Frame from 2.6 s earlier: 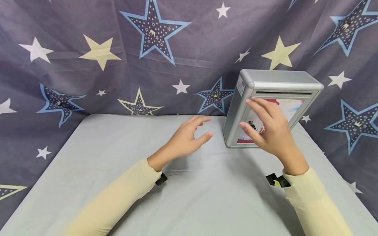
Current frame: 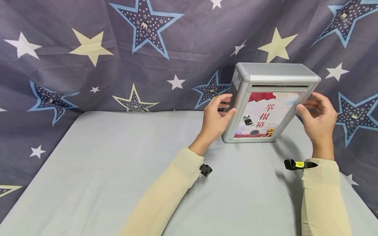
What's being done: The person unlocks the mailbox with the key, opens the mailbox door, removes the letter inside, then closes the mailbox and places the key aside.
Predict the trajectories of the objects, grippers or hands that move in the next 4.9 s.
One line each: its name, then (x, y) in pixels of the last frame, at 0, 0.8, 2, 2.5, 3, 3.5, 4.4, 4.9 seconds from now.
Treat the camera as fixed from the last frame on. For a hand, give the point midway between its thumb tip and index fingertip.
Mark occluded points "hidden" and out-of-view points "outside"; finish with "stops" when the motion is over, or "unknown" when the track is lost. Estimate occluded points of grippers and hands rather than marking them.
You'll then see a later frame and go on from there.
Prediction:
silver mailbox with hinged door: (266, 103) (267, 103) (262, 100) (256, 95) (254, 88) (242, 85) (212, 90) (202, 93)
small black-headed key: (248, 121) (248, 121) (242, 119) (236, 115) (231, 109) (218, 106) (191, 108) (183, 110)
left hand: (229, 102) (231, 104) (226, 103) (221, 98) (215, 91) (202, 88) (175, 92) (168, 95)
right hand: (297, 99) (292, 103) (281, 105) (277, 101) (275, 96) (262, 93) (233, 94) (223, 96)

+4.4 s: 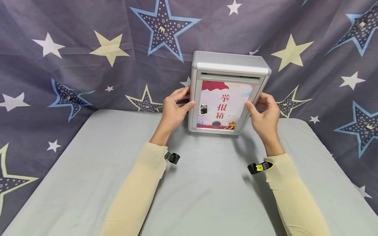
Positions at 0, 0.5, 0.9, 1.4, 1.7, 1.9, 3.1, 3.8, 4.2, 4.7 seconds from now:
silver mailbox with hinged door: (226, 94) (216, 97) stops
small black-headed key: (204, 110) (195, 113) stops
left hand: (188, 94) (180, 97) (179, 99) stops
right hand: (245, 98) (235, 100) (234, 100) (234, 100) (239, 96) (238, 95) (194, 115) (187, 115) stops

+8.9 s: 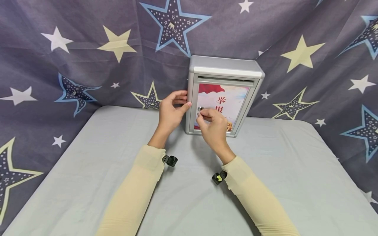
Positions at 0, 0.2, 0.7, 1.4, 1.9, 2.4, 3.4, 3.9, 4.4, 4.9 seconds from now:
small black-headed key: (200, 111) (200, 112) (200, 112) (202, 115) (203, 119) (206, 124) (216, 132) (224, 136) (231, 140) (243, 144)
right hand: (196, 114) (196, 114) (196, 115) (198, 118) (200, 123) (204, 127) (215, 135) (223, 140) (231, 143) (243, 146)

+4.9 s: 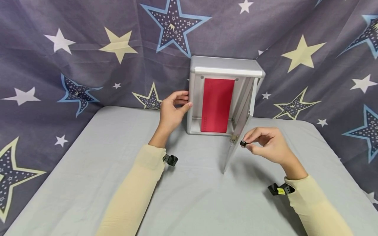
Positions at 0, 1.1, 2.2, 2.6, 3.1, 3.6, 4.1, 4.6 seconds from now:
small black-headed key: (243, 144) (261, 146) (262, 146) (262, 146) (261, 147) stops
left hand: (186, 98) (186, 98) (188, 96) (213, 111) (216, 112) (210, 108) (203, 108) (203, 108)
right hand: (243, 145) (258, 146) (260, 146) (259, 147) stops

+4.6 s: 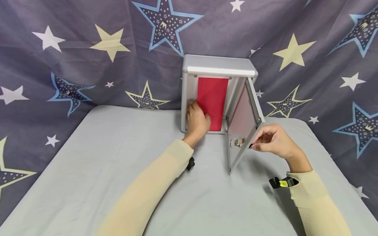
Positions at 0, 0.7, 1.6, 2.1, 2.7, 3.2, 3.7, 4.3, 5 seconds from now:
red envelope: (211, 103) (213, 102) (219, 106) (218, 107) (211, 101) (194, 87) (163, 70) (138, 81) (148, 111)
left hand: (197, 107) (199, 106) (203, 112) (199, 113) (193, 108) (178, 95) (151, 80) (126, 85) (137, 109)

